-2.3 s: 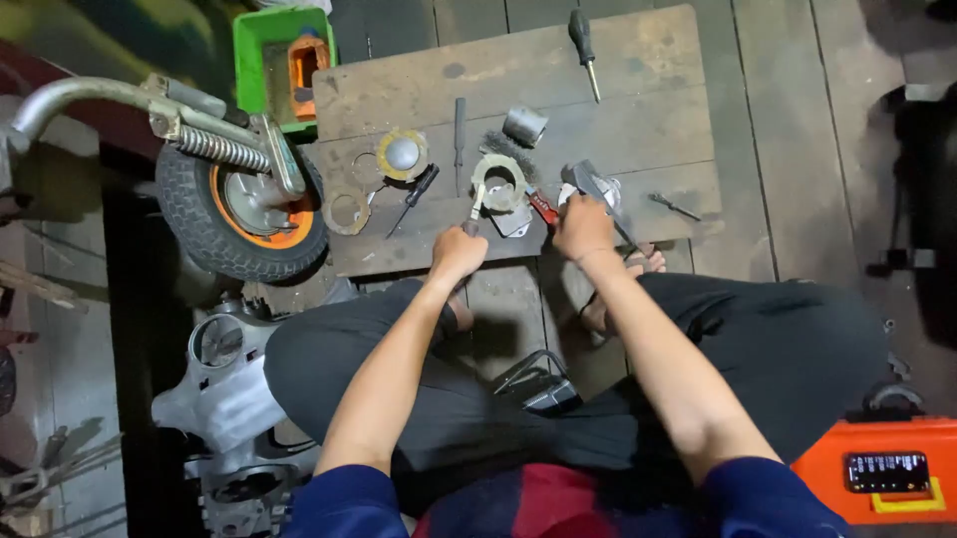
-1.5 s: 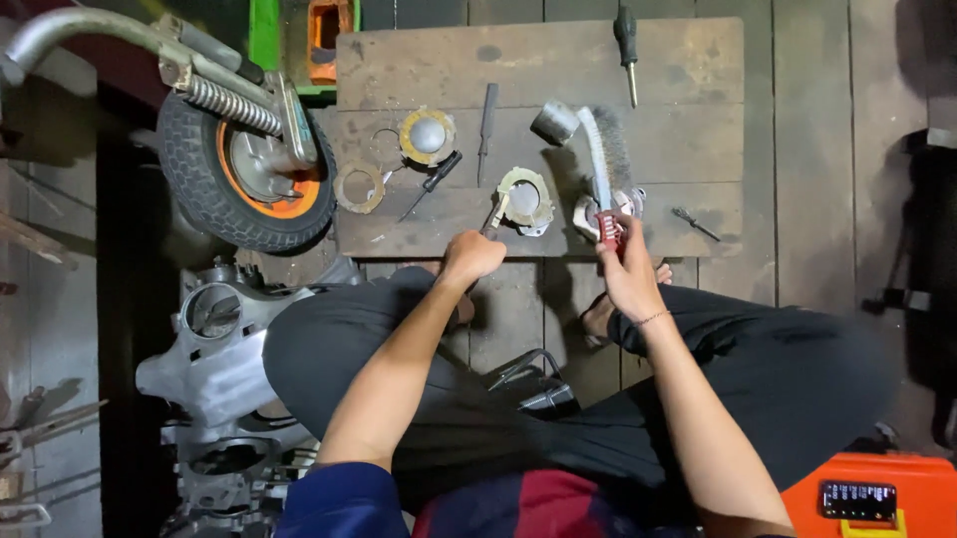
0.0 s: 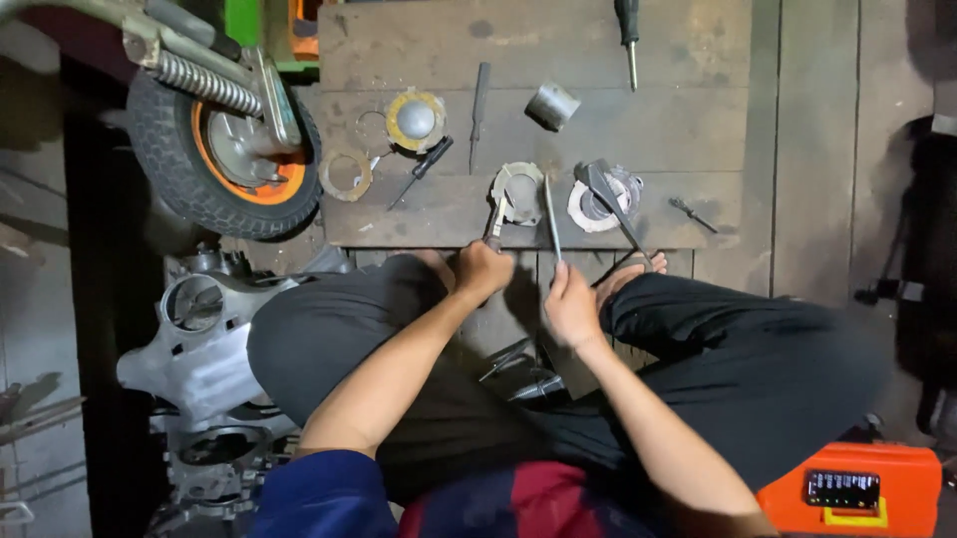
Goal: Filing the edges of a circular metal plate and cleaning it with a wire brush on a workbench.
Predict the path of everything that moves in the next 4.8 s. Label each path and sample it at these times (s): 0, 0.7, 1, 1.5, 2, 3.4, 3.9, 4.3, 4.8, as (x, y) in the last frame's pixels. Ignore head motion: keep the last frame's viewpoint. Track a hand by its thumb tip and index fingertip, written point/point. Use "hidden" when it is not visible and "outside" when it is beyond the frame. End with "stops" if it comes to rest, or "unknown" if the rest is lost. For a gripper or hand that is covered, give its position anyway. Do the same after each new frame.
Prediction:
red-handled wire brush: (555, 236) (609, 236) (627, 246) (621, 229) (629, 232) (571, 209) (550, 229) (551, 235) (545, 224)
circular silver metal plate: (519, 193) (525, 198) (523, 213) (522, 208) (538, 204) (510, 195) stops
dark-handled pliers: (495, 233) (500, 242) (501, 254) (505, 251) (537, 253) (496, 247) stops
left hand: (497, 259)/(494, 259) (510, 258)/(504, 263) (507, 277)/(504, 274) (517, 275)/(511, 266) (562, 265)/(555, 268) (505, 259)/(500, 262) (506, 265)/(502, 268) stops
right hand: (560, 262)/(555, 277) (617, 272)/(588, 281) (627, 281)/(603, 296) (603, 266)/(587, 269) (613, 268)/(587, 276) (578, 236)/(568, 254) (556, 258)/(558, 278) (556, 267)/(563, 278) (550, 249)/(558, 264)

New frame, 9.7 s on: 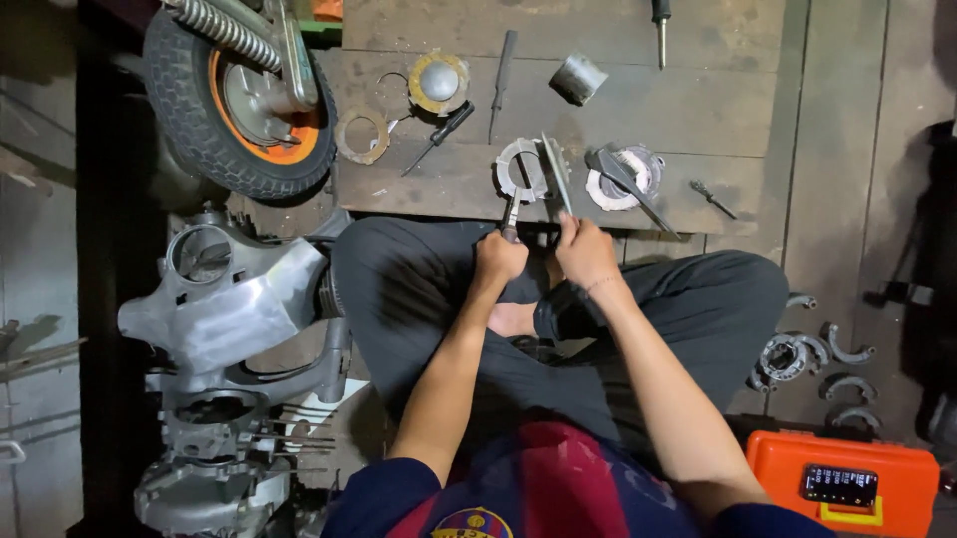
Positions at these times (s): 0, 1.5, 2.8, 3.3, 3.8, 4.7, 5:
red-handled wire brush: (562, 190) (556, 220) (621, 147) (564, 202) (560, 206) (561, 193) (557, 209)
circular silver metal plate: (523, 170) (518, 167) (542, 180) (523, 171) stops
right hand: (562, 216)/(569, 237) (560, 256)/(571, 268) (580, 194)/(600, 203) (576, 232)/(562, 260) (567, 229)/(567, 253) (567, 220)/(571, 242) (562, 234)/(566, 258)

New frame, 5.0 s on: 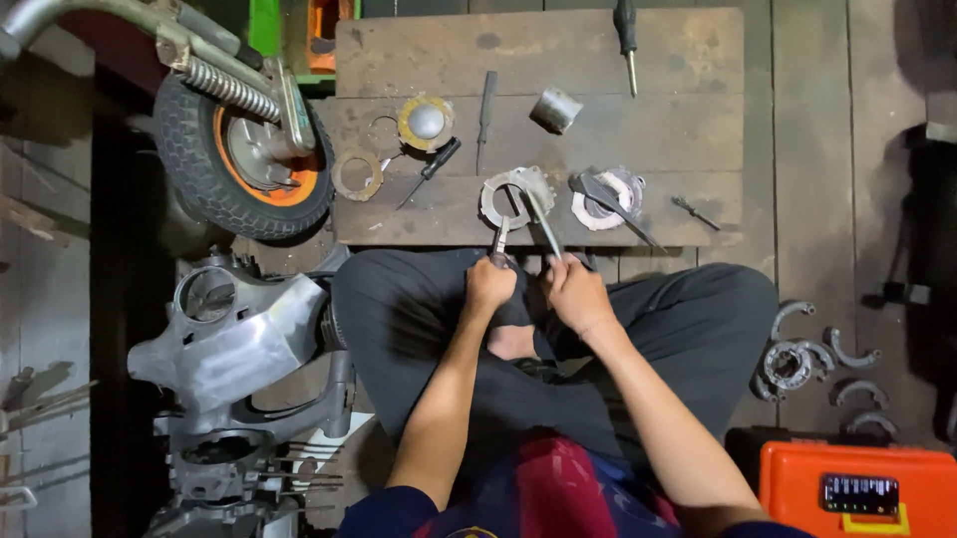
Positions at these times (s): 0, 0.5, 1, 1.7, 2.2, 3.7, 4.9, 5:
right hand: (552, 254)/(559, 277) (555, 240)/(563, 260) (552, 239)/(561, 259) (555, 253)/(564, 267) (553, 249)/(567, 267) (551, 247)/(564, 262) (562, 270)/(566, 287) (571, 252)/(561, 282)

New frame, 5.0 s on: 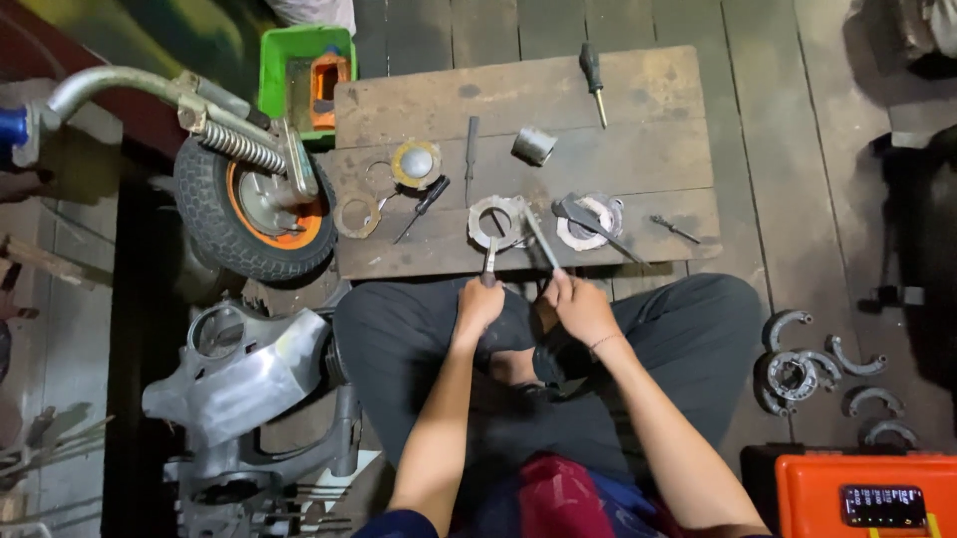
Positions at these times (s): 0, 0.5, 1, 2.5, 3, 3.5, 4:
red-handled wire brush: (544, 247) (536, 247) (534, 254) (527, 243) (526, 241) (607, 201) (601, 196)
circular silver metal plate: (495, 223) (493, 220) (496, 224) (493, 224) (491, 226) (525, 227) (531, 230)
dark-handled pliers: (487, 269) (485, 267) (488, 269) (487, 271) (488, 272) (508, 282) (509, 280)
left hand: (496, 284)/(493, 289) (490, 282)/(489, 290) (490, 287)/(490, 292) (488, 290)/(490, 292) (487, 290)/(488, 294) (514, 293)/(510, 298) (516, 294)/(507, 294)
right hand: (556, 268)/(551, 298) (547, 268)/(544, 300) (541, 275)/(550, 287) (532, 265)/(550, 281) (532, 262)/(546, 281) (562, 241)/(582, 257) (555, 250)/(573, 246)

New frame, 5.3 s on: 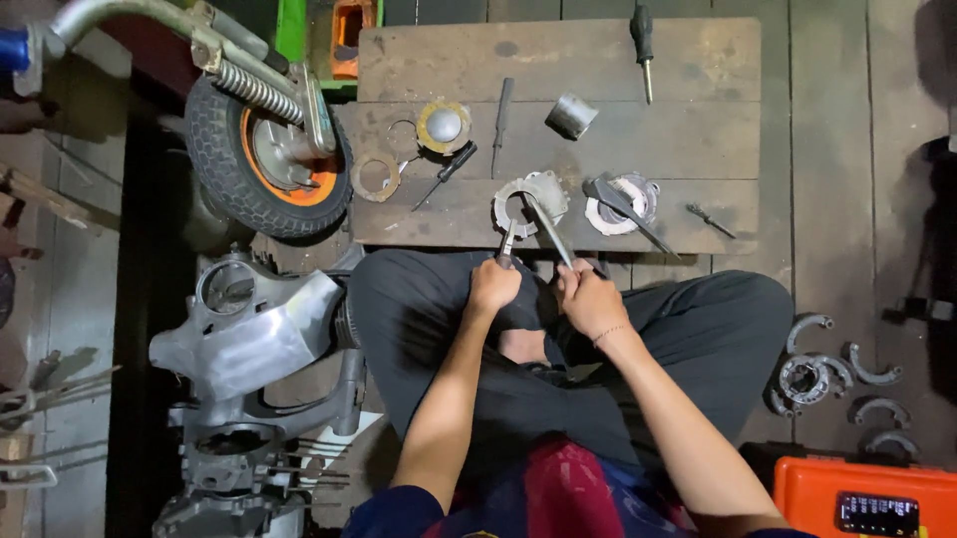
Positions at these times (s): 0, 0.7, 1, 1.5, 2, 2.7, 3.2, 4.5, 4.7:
red-handled wire brush: (556, 239) (556, 220) (553, 233) (553, 221) (549, 218) (552, 235) (577, 221) (566, 239) (558, 224)
right hand: (561, 268)/(574, 287) (562, 243)/(578, 260) (563, 260)/(577, 275) (555, 241)/(575, 259) (553, 237)/(569, 258) (556, 260)/(571, 274) (584, 238)/(567, 281) (576, 258)/(571, 283) (565, 245)/(567, 268)

